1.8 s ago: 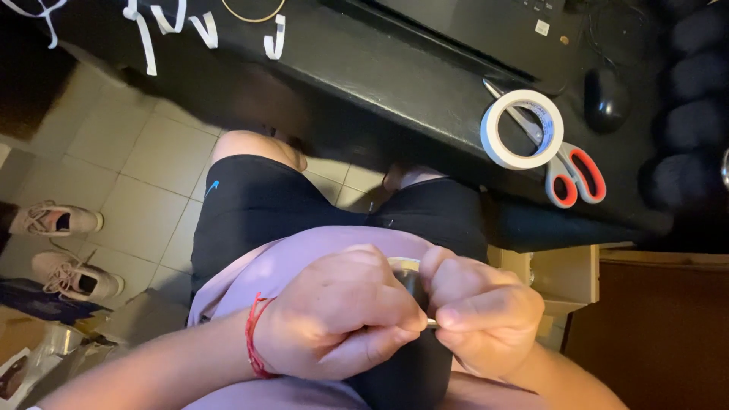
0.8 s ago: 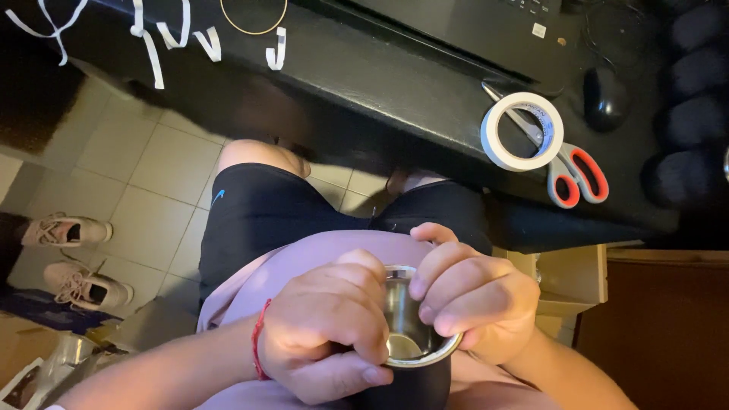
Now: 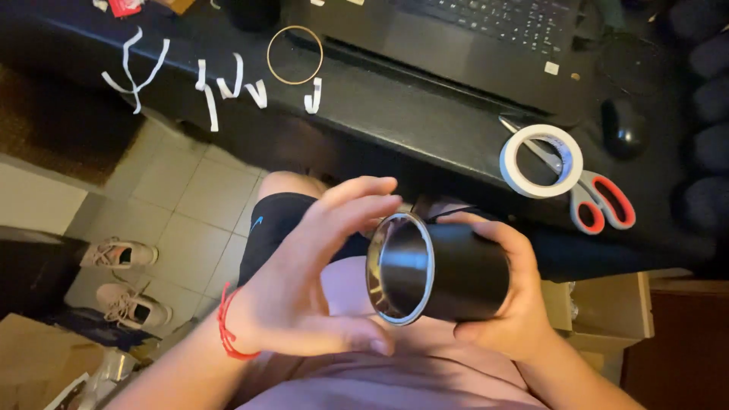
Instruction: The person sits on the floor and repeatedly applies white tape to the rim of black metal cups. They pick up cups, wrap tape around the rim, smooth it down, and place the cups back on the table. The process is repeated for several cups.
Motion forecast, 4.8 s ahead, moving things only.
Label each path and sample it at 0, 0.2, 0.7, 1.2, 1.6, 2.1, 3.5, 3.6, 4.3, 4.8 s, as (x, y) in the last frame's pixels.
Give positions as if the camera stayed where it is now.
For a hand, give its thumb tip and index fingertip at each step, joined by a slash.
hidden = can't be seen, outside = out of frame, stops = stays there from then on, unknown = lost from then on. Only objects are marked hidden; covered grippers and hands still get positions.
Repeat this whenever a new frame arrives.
black metal cup: (442, 271) (441, 274) (444, 283) (451, 286) (442, 291) (449, 291) (451, 309) (450, 306) (432, 276) (490, 218)
left hand: (383, 350)/(392, 203) (392, 345)/(402, 214) (381, 306)/(384, 223) (378, 338)/(395, 222) (391, 351)/(403, 241) (390, 336)/(409, 234) (398, 282)/(408, 271) (399, 278)/(410, 272) (372, 228)/(407, 232) (403, 269)/(420, 228)
right hand: (463, 337)/(479, 228) (452, 334)/(481, 241) (436, 328)/(482, 277) (454, 330)/(489, 311) (460, 362)/(485, 226) (444, 341)/(479, 275) (493, 356)/(475, 256) (492, 356)/(473, 255) (482, 312)/(416, 253) (510, 290)/(452, 203)

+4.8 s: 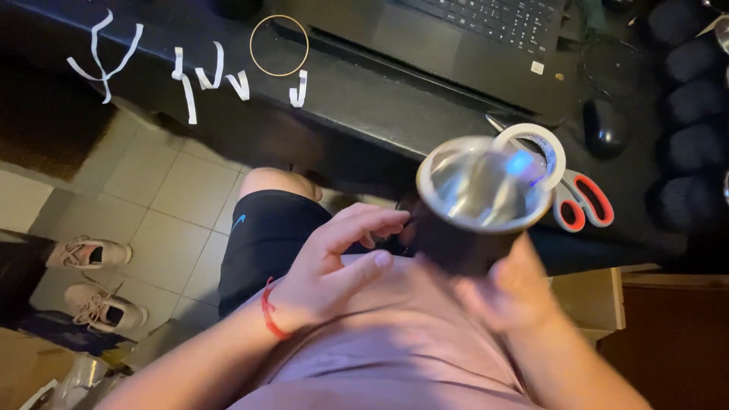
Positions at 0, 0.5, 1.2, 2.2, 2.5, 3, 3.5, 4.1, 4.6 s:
black metal cup: (478, 205) (419, 104) (396, 103) (395, 204) (421, 195) (435, 183) (446, 72) outside outside
left hand: (390, 258)/(407, 217) (344, 232)/(348, 219) (350, 233)/(355, 219) (384, 270)/(370, 172) (400, 265)/(384, 168) (402, 259)/(379, 151) (372, 65)/outside outside (106, 51)/outside
right hand: (499, 277)/(439, 191) (441, 141)/(426, 62) (425, 141)/(412, 79) (453, 208)/(407, 152) (461, 217)/(429, 154) (497, 184)/(421, 153) (439, 145)/(440, 57) outside outside

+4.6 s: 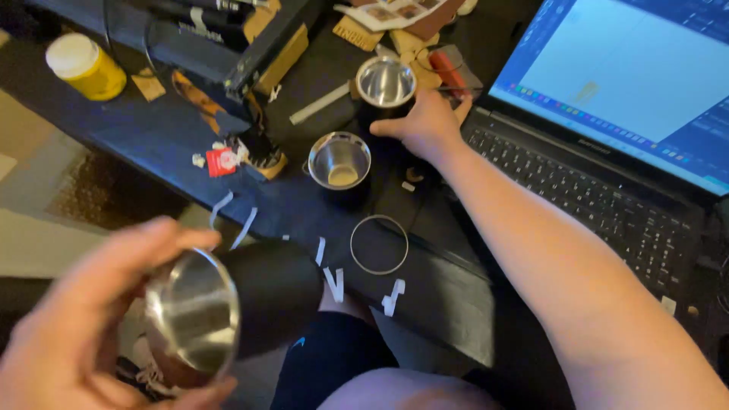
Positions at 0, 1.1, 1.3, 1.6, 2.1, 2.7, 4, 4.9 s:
black metal cup: (384, 95) (390, 118) stops
black metal cup: (233, 305) (586, 390) outside outside outside (522, 364) (525, 365) (526, 370)
thin gold ring: (379, 245) (379, 245) (382, 244) (382, 238) (505, 340) (504, 340) (495, 339) (495, 337)
left hand: (246, 395)/(170, 220) (539, 399)/(538, 304) (418, 273)/(391, 217) (400, 263)/(392, 213) (515, 390)/(538, 326) (480, 363)/(467, 331) (507, 375)/(487, 316) (506, 380)/(487, 317)
right hand: (369, 128)/(390, 94) outside/(579, 356) outside/(666, 379) outside outside (518, 386)/(525, 309) (517, 392)/(526, 304) (520, 397)/(528, 307)

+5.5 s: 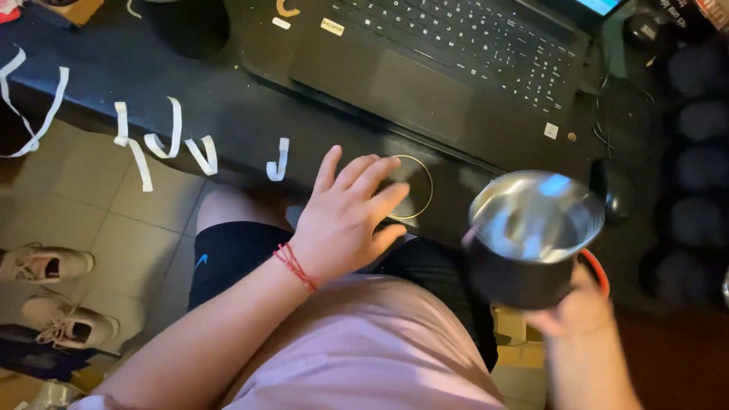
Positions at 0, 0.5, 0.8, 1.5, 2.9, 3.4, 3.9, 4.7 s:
black metal cup: (530, 239) (469, 219) (450, 191) (450, 189) (450, 189) (450, 189) (446, 274) (409, 375)
long white tape strip: (7, 96) (7, 96) (7, 96) (7, 96) (48, 260) (434, 315) (524, 333) (442, 354)
left hand: (400, 229)/(403, 193) (360, 183)/(365, 193) (327, 136)/(328, 137) (340, 125)/(334, 116) (82, 183)/(72, 175) (442, 296)/(439, 287) (471, 287)/(456, 182) (444, 402)/(427, 281)
right hand: (555, 307)/(517, 243) (434, 253)/(485, 184) (410, 229)/(477, 165) (424, 246)/(490, 171) (394, 311)/(385, 295) (488, 290)/(474, 289) (531, 340)/(534, 363) (448, 354)/(461, 378)

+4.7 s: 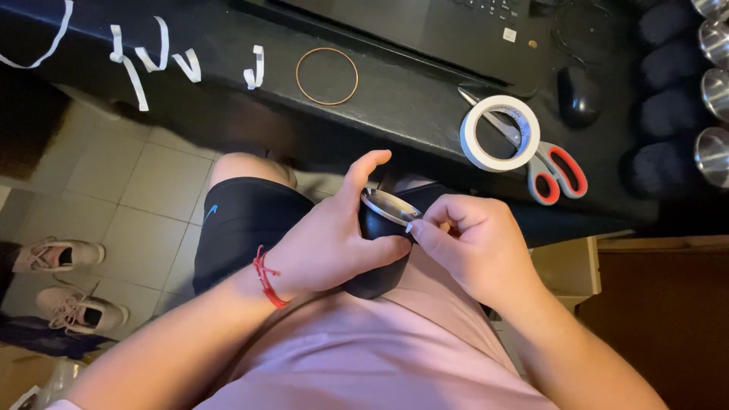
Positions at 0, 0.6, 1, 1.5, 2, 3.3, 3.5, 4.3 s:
black metal cup: (379, 245) (377, 251) (381, 249) (386, 216) (386, 240) (385, 269) (386, 270) (390, 279)
long white tape strip: (410, 227) (409, 232) (408, 223) (421, 200) (416, 209) (402, 230) (399, 234) (395, 249)
left hand: (405, 245)/(390, 157) (398, 223)/(392, 178) (390, 216)/(395, 179) (407, 202)/(407, 122) (387, 198)/(415, 153) (350, 219)/(407, 176) (346, 219)/(409, 176) (326, 231)/(405, 194)
right hand: (415, 225)/(429, 246) (421, 233)/(432, 260) (427, 226)/(444, 250) (431, 199)/(459, 222) (447, 211)/(463, 231) (452, 218)/(449, 240) (447, 218)/(444, 235) (432, 237)/(434, 256)

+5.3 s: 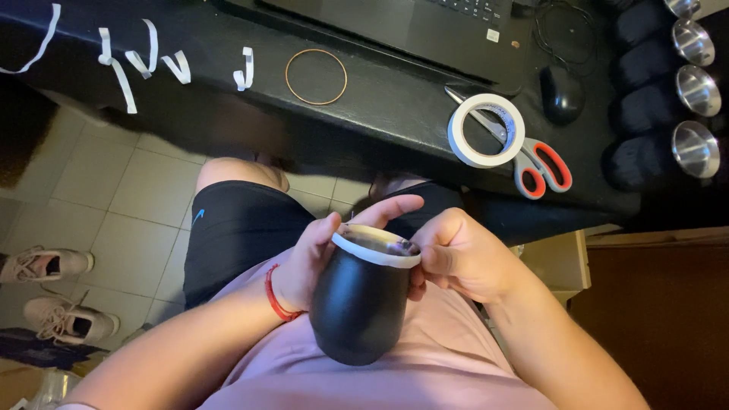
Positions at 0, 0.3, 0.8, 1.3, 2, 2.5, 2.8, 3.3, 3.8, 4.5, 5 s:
black metal cup: (362, 295) (354, 298) (369, 296) (371, 302) (377, 294) (365, 296) (345, 319) (346, 293) (403, 297) (375, 316) (381, 277)
long white tape strip: (376, 256) (368, 256) (379, 261) (387, 263) (387, 267) (375, 280) (367, 272) (355, 261) (388, 309) (377, 344) (381, 289)
long curved white tape strip: (34, 59) (34, 59) (34, 59) (34, 59) (34, 59) (34, 59) (34, 59) (34, 59) (35, 45) (351, 209) (406, 213)
left hand: (335, 218)/(423, 204) (330, 213)/(419, 195) (340, 229)/(394, 181) (347, 232)/(395, 189) (365, 249)/(365, 171) (335, 265)/(370, 182) (363, 290)/(369, 273) (284, 221)/(285, 184) (22, 45)/(12, 53) (318, 262)/(266, 172) (376, 330)/(335, 189)
right hand: (428, 256)/(441, 283) (433, 263)/(435, 251) (430, 268)/(421, 259) (457, 283)/(432, 250) (401, 274)/(381, 250) (418, 283)/(378, 246) (375, 277)/(350, 275) (394, 275)/(360, 269) (490, 216)/(387, 186) (383, 243)/(338, 179) (432, 222)/(404, 203)

